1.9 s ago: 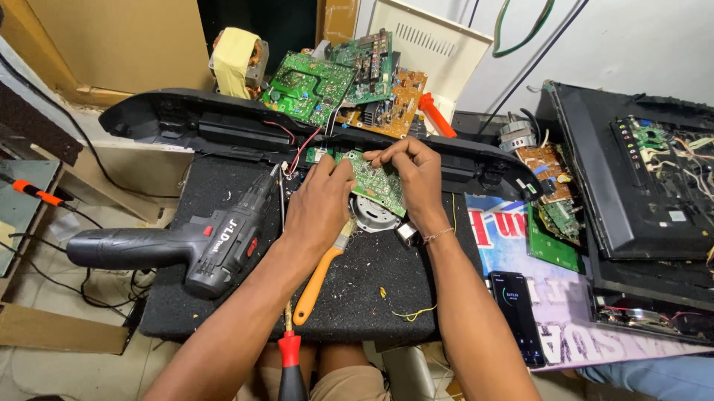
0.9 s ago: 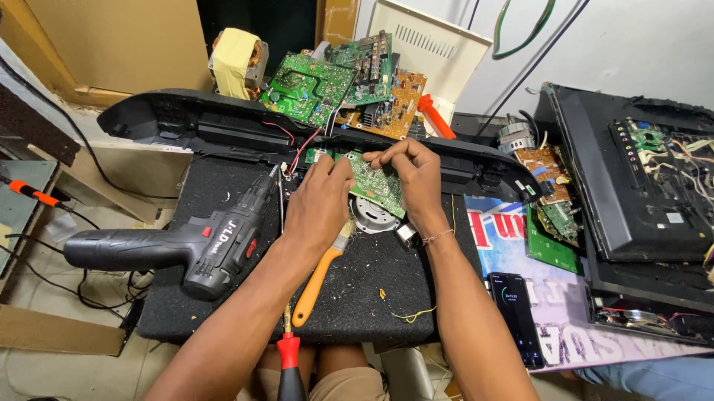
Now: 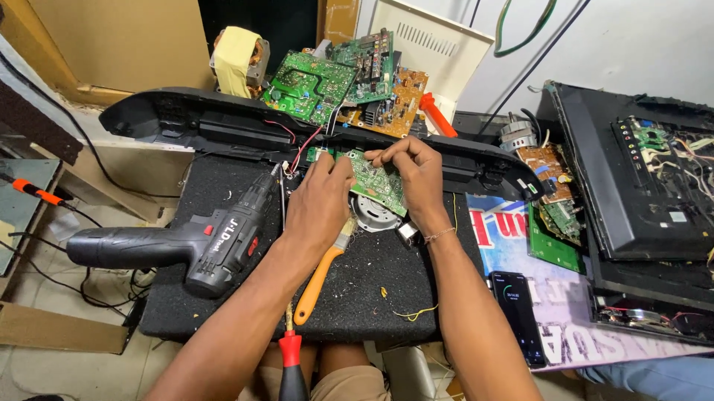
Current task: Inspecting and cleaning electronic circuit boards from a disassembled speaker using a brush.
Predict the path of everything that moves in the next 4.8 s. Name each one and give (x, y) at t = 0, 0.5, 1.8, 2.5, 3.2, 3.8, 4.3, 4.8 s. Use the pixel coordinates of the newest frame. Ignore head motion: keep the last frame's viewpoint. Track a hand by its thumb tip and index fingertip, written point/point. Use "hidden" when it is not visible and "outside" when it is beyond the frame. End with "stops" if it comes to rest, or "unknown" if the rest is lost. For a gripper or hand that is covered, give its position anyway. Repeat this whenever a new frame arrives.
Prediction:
left hand: (350, 177)/(348, 184) (336, 169)/(334, 167) (346, 180)/(340, 178) (343, 180)/(340, 177) (342, 182)/(337, 177) (339, 178)/(335, 177) stops

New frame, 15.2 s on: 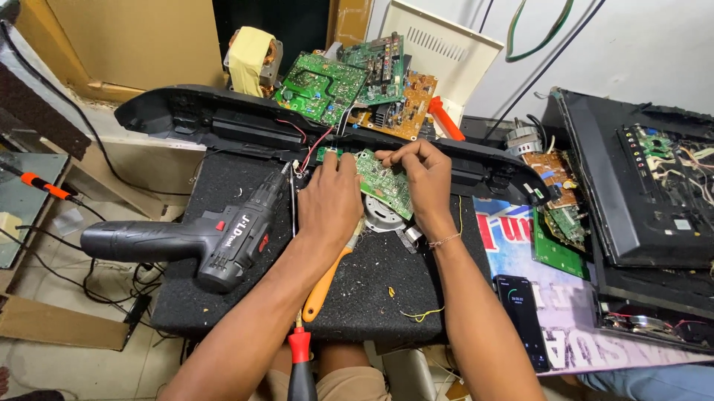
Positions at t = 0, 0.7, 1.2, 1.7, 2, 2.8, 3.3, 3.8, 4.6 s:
left hand: (357, 177)/(352, 174) (360, 180)/(354, 172) (356, 177)/(353, 175) (360, 180)/(353, 172) (360, 179)/(359, 177) (368, 185)/(360, 183) (355, 165)/(353, 168) (373, 185)/(339, 168) (354, 179)/(348, 175)

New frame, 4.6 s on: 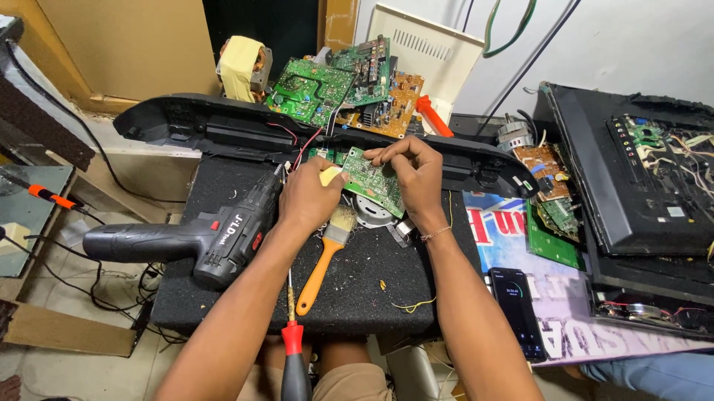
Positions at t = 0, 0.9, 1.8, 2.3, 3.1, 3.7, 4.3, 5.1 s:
small green circuit board: (371, 182) (368, 144) (384, 150) (383, 154) (379, 157) (377, 158) (375, 161) (398, 152)
small pale yellow tool: (329, 175) (310, 157) (311, 156) (321, 159) (318, 160) (315, 159) (313, 158) (340, 175)
left hand: (343, 178)/(339, 174) (323, 145)/(326, 145) (328, 144)/(321, 154) (344, 146)/(336, 154) (337, 148)/(331, 156) (336, 147)/(330, 154) (333, 144)/(326, 152) (360, 168)/(358, 176)
right hand: (390, 160)/(381, 162) (395, 147)/(388, 130) (407, 136)/(405, 121) (396, 139)/(397, 124) (427, 126)/(405, 127) (424, 128)/(391, 128) (416, 130)/(381, 131) (428, 129)/(421, 116)

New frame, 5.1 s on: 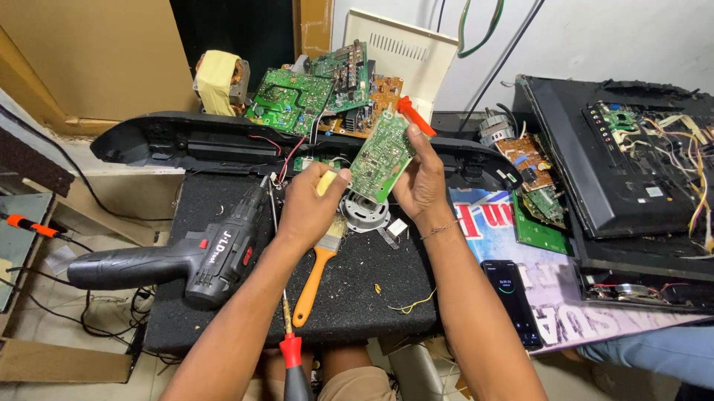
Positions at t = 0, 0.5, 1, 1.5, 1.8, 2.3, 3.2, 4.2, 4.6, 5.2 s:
small green circuit board: (382, 156) (383, 162) (385, 175) (383, 184) (380, 190) stops
small pale yellow tool: (326, 183) (334, 191) (338, 193) (347, 196) (345, 191) (347, 193) (345, 190) (341, 198) stops
left hand: (344, 175)/(343, 182) (352, 189)/(347, 193) (356, 189)/(351, 187) (356, 197)/(353, 194) (350, 191)/(348, 193) (354, 194)/(353, 195) (351, 191)/(346, 188) (352, 197)/(351, 196) stops
right hand: (409, 131)/(401, 118) (399, 128)/(394, 118) (386, 132)/(401, 164) (373, 143)/(392, 171) (364, 150)/(385, 174) (367, 161)/(355, 158) (370, 161)/(376, 176) (364, 163)/(371, 174) stops

